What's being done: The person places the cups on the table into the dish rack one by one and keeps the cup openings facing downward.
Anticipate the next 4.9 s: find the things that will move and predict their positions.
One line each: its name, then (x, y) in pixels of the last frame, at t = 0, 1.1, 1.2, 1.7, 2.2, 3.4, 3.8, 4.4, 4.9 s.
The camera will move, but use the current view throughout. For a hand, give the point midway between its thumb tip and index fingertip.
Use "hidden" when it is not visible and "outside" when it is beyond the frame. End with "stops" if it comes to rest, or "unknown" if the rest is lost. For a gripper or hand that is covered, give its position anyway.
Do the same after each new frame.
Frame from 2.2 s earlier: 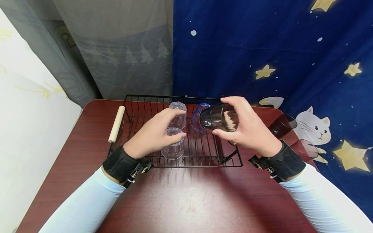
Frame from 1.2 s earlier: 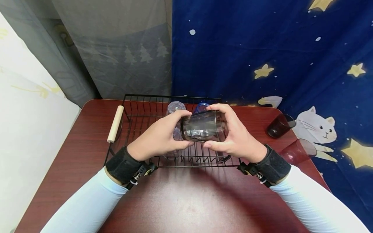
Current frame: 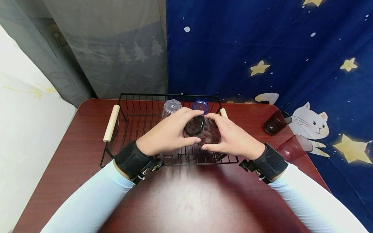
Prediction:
smoky gray faceted glass: (202, 129) (207, 142) (207, 142) (208, 142) (208, 142) (202, 143) stops
left hand: (204, 126) (214, 140) (214, 140) (215, 138) (216, 132) (172, 105) (164, 107) (164, 113) (165, 113)
right hand: (206, 131) (223, 118) (223, 118) (221, 119) (218, 118) (202, 114) (201, 114) (242, 110) (285, 126)

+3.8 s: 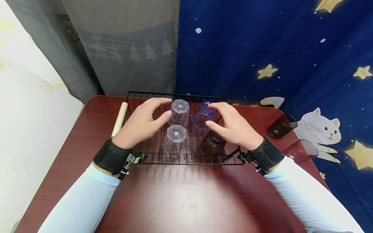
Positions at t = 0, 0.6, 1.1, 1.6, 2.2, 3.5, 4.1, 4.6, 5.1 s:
translucent pink cup: (300, 152) (300, 152) (300, 152) (299, 152) (294, 133) (214, 123) (200, 126) (190, 124) (161, 109)
left hand: (174, 107) (174, 112) (175, 113) (174, 113) (176, 114) (191, 125) (190, 127) (188, 121) (167, 104)
right hand: (210, 115) (250, 112) (292, 129) (301, 144) (296, 129) (216, 121) (206, 125) (202, 127) (219, 122)

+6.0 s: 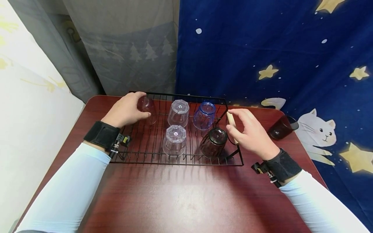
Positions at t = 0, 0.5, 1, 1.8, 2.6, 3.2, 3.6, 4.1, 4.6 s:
smooth black cup: (283, 128) (283, 128) (283, 128) (283, 128) (283, 128) (279, 128) (278, 127) (275, 118) (246, 104)
left hand: (150, 104) (152, 103) (152, 100) (167, 108) (171, 115) (167, 111) (165, 111) (167, 112) (175, 117)
right hand: (231, 118) (230, 121) (231, 121) (222, 114) (266, 108) (285, 114) (284, 117) (283, 110) (254, 99)

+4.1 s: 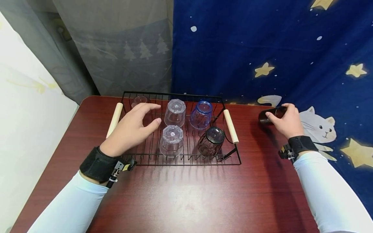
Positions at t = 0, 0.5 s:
smooth black cup: (273, 116) (246, 101)
left hand: (163, 113) (171, 117)
right hand: (279, 108) (251, 97)

